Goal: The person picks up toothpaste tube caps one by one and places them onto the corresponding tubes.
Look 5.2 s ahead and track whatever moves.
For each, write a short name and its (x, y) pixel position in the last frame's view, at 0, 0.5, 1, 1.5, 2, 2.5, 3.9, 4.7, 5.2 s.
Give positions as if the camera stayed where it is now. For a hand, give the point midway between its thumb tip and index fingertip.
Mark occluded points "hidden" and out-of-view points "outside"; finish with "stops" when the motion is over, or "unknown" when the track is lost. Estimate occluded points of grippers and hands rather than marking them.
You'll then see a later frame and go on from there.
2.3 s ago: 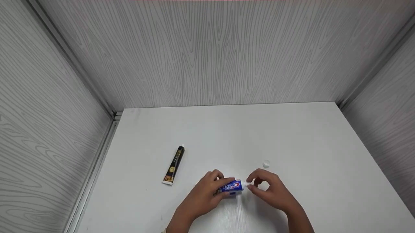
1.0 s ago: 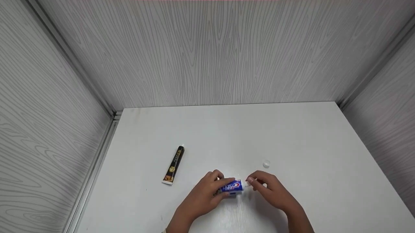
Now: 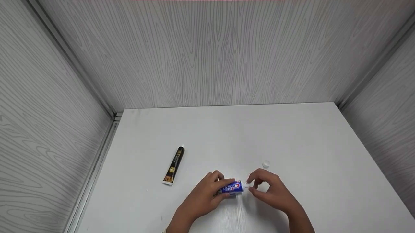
blue and green toothpaste tube: (229, 188) (229, 188) (229, 188) (229, 188) (229, 188) (230, 188) (227, 186) (219, 179) (219, 179)
small white toothpaste cap: (247, 185) (247, 185) (245, 185) (247, 185) (246, 185) (247, 185) (245, 182) (234, 174) (234, 176)
left hand: (230, 184) (230, 184) (230, 184) (230, 183) (230, 184) (231, 184) (228, 182) (219, 175) (218, 175)
right hand: (245, 182) (244, 181) (243, 181) (242, 182) (241, 182) (242, 183) (242, 179) (254, 171) (254, 172)

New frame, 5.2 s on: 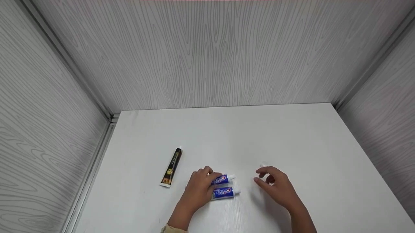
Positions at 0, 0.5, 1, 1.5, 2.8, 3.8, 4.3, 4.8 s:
black and gold toothpaste tube: (171, 168) (171, 168) (171, 168) (171, 168) (171, 168) (176, 159) stops
left hand: (216, 176) (217, 179) (209, 174) (197, 166) (176, 160) (175, 154) (175, 155) (176, 158)
right hand: (252, 173) (253, 173) (256, 171) (263, 167) stops

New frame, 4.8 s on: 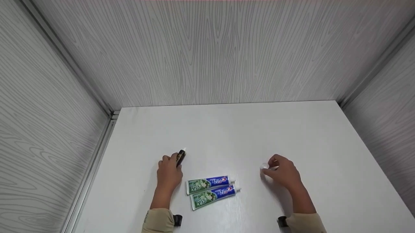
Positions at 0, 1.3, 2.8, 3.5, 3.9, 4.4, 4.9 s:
black and gold toothpaste tube: (179, 159) (192, 167) (219, 178) (223, 181) (224, 181) stops
wide white toothpaste cap: (265, 166) (263, 166) (246, 175) (242, 176) stops
left hand: (177, 156) (192, 161) (216, 173) (220, 175) stops
right hand: (263, 165) (258, 163) (241, 172) (239, 173) stops

